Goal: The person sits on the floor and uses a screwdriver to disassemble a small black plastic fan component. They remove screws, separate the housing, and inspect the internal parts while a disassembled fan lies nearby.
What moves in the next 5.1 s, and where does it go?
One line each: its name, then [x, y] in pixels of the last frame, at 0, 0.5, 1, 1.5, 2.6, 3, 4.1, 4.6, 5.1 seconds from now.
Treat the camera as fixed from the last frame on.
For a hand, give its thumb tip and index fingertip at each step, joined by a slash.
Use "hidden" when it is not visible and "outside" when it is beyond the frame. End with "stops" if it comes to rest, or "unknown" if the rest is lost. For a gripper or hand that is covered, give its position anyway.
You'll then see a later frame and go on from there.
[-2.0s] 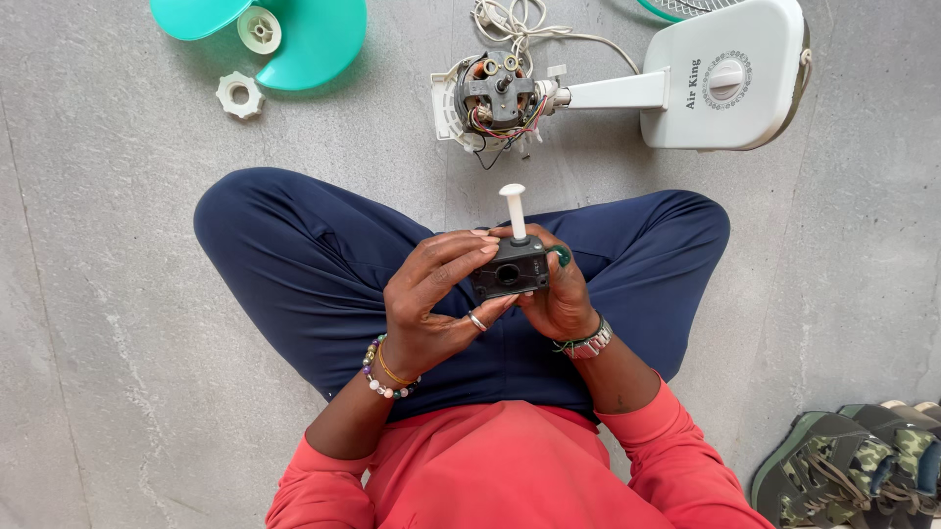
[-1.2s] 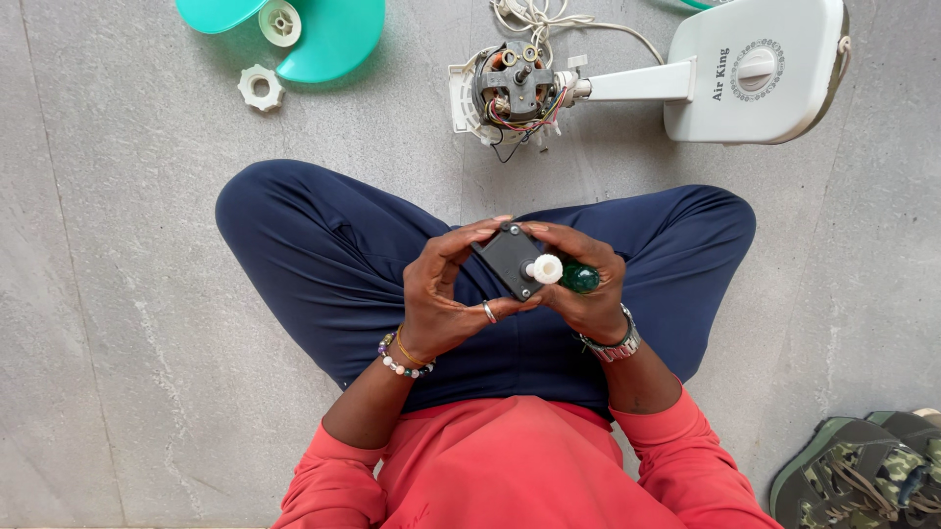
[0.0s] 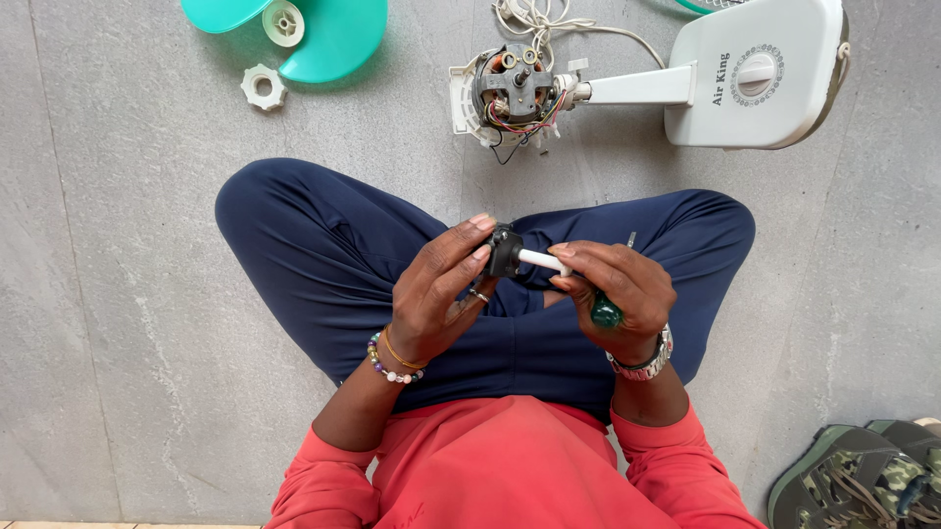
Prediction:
black fan gearbox with white knob: [507, 254] [507, 274] stops
green-handled screwdriver: [607, 307] [622, 273] [611, 267] [612, 266] [615, 259] stops
left hand: [503, 271]/[490, 251] [522, 311]/[492, 247] [517, 301]/[504, 251] [510, 299]/[508, 264] [522, 307]/[525, 272] [515, 302]/[520, 264] [514, 299]/[509, 249] stops
right hand: [545, 278]/[568, 253] [571, 265]/[573, 243] [556, 257]/[555, 232] [557, 259]/[558, 234] [574, 256]/[563, 244] [589, 259]/[566, 226] [565, 255]/[564, 232] stops

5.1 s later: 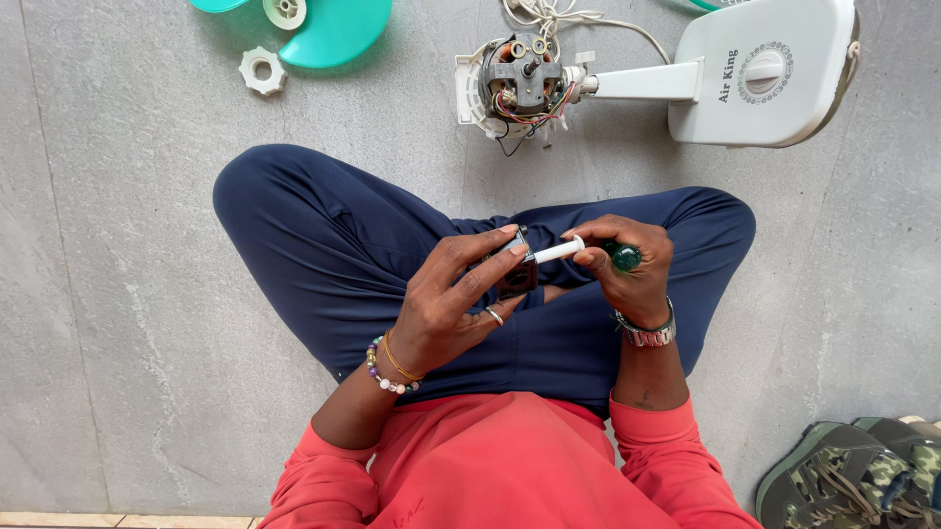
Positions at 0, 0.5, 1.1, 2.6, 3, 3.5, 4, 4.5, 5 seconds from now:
left hand: [517, 296]/[521, 247] [522, 300]/[527, 252] [519, 297]/[524, 250] [518, 297]/[521, 247] [516, 298]/[522, 248] [518, 303]/[522, 249] [519, 300]/[522, 246] [525, 303]/[497, 219] [525, 302]/[499, 218]
right hand: [575, 255]/[573, 235] [583, 253]/[578, 251] [573, 256]/[571, 239] [570, 263]/[576, 238] [571, 261]/[575, 239] [570, 258]/[570, 239] [583, 266]/[577, 231] stops

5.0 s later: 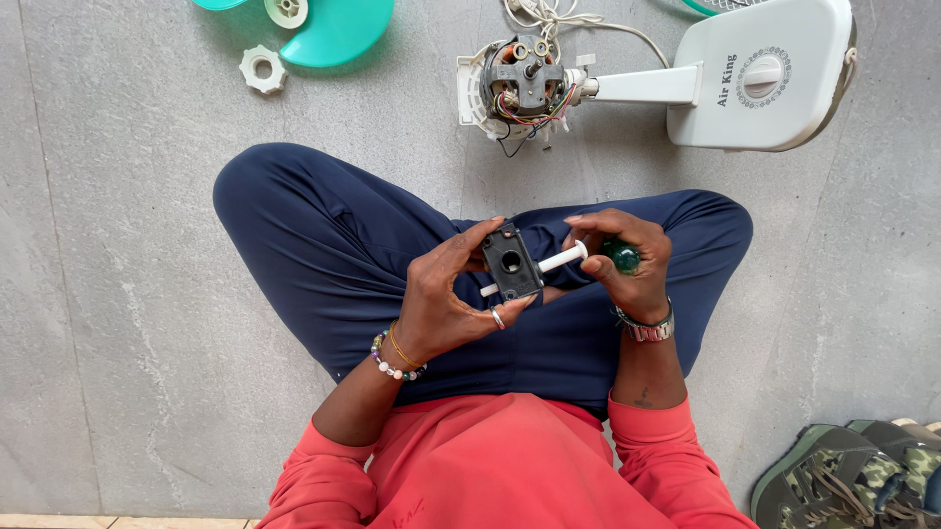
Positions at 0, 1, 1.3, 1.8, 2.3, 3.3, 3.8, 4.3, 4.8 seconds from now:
black fan gearbox with white knob: [513, 263] [514, 246] [518, 234] [521, 211] [525, 209] [499, 179] [482, 175] [496, 185] [495, 193]
green-handled screwdriver: [620, 254] [624, 250] [611, 246] [591, 229] [579, 235] [586, 209] [612, 212] [672, 239] [656, 222]
left hand: [526, 299]/[501, 215] [528, 283]/[495, 222] [521, 268]/[493, 214] [514, 242]/[501, 175] [520, 237]/[513, 182] [508, 207]/[481, 154] [503, 210]/[460, 153] [508, 214]/[475, 168] [505, 220]/[483, 172]
right hand: [587, 268]/[580, 234] [589, 254]/[580, 216] [562, 245]/[574, 218] [540, 243]/[562, 214] [526, 255]/[549, 222] [562, 207]/[563, 182] [597, 205]/[634, 180] [724, 265]/[802, 242] [705, 237]/[775, 211]

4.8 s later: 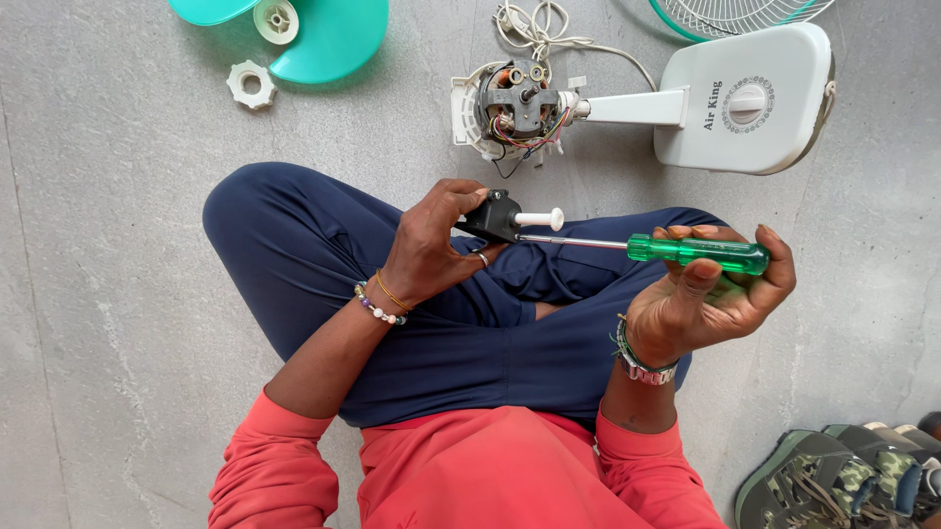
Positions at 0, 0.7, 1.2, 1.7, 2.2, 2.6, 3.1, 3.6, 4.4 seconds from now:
black fan gearbox with white knob: [494, 217] [494, 224] [495, 232] [496, 233] [492, 234] [492, 229] [492, 230] [491, 221] [465, 188]
green-handled screwdriver: [654, 248] [650, 237] [651, 236] [650, 236] [655, 244] [655, 248] [650, 242] [649, 233] [614, 230]
left hand: [503, 244]/[483, 197] [502, 253]/[494, 194] [500, 262]/[497, 199] [501, 262]/[495, 201] [499, 272]/[495, 196] [496, 269]/[495, 196] [498, 269]/[497, 198] [498, 261]/[499, 189] [484, 213]/[473, 161]
right hand: [703, 265]/[768, 239] [702, 227]/[733, 232] [706, 223]/[735, 219] [706, 225]/[737, 217] [714, 255]/[753, 223] [730, 272]/[748, 227] [726, 243]/[743, 201] [730, 227]/[738, 203] [685, 235]/[678, 204]

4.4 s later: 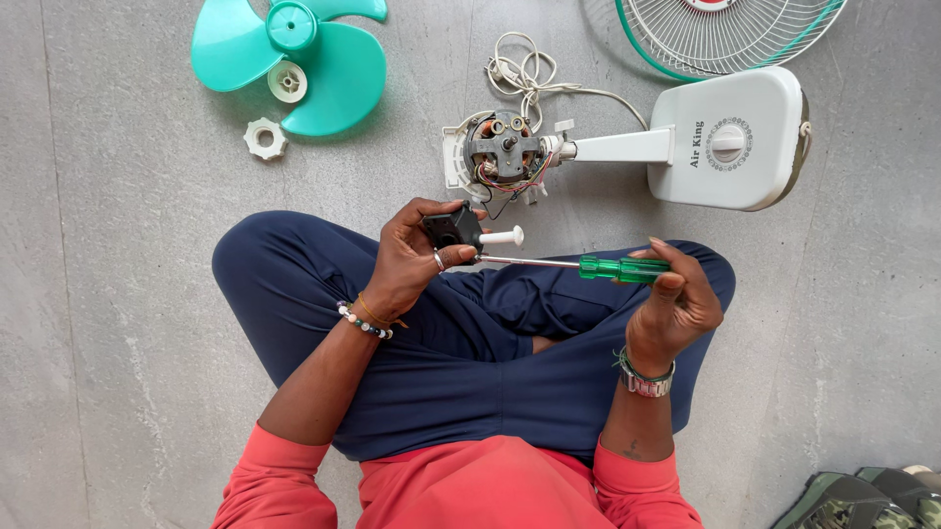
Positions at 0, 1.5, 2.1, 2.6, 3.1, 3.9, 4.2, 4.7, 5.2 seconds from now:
black fan gearbox with white knob: [456, 231] [426, 235] [420, 222] [413, 221] [398, 215] [402, 210] [399, 210] [390, 208] [375, 200]
green-handled screwdriver: [598, 267] [557, 309] [557, 293] [550, 272] [504, 321] [502, 323] [496, 322] [478, 327] [471, 324]
left hand: [474, 253]/[463, 206] [433, 258]/[417, 207] [429, 241]/[414, 192] [429, 243]/[409, 196] [404, 234]/[390, 187] [412, 230]/[397, 184] [409, 230]/[392, 183] [395, 225]/[384, 180] [379, 216]/[367, 170]
right hand: [665, 272]/[660, 241] [566, 338]/[594, 321] [573, 317]/[595, 288] [569, 291]/[594, 261] [519, 380]/[518, 366] [525, 389]/[521, 369] [521, 395]/[523, 373] [495, 399]/[478, 374] [484, 374]/[472, 362]

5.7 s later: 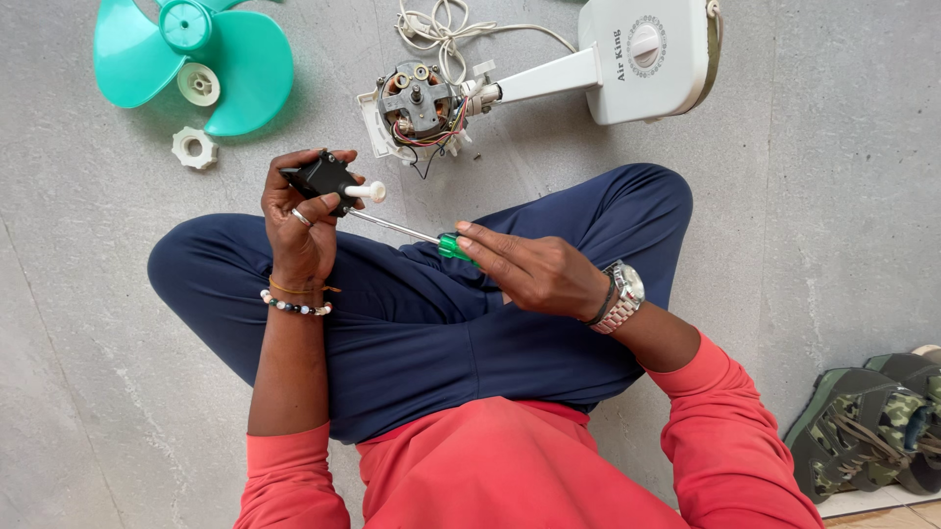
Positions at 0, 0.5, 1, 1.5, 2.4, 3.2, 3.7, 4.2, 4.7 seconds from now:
black fan gearbox with white knob: [325, 181] [342, 184] [340, 182] [337, 182] [334, 179] [332, 179] [335, 179] [355, 180] [366, 183]
green-handled screwdriver: [450, 245] [474, 223] [471, 222] [469, 214] [450, 232] [459, 224] [459, 220] [494, 201] [508, 188]
left hand: [331, 201]/[315, 153] [360, 205]/[343, 154] [361, 204]/[342, 156] [359, 201]/[338, 156] [357, 197]/[334, 151] [354, 195]/[331, 151] [357, 198]/[334, 152] [371, 200]/[355, 150] [386, 202]/[367, 152]
right hand: [492, 258]/[464, 237] [491, 241]/[479, 208] [474, 244]/[493, 197] [492, 216]/[481, 198] [453, 249]/[452, 227] [461, 238]/[477, 219] [466, 233]/[468, 205] [504, 210]/[522, 172] [568, 176]/[590, 128]

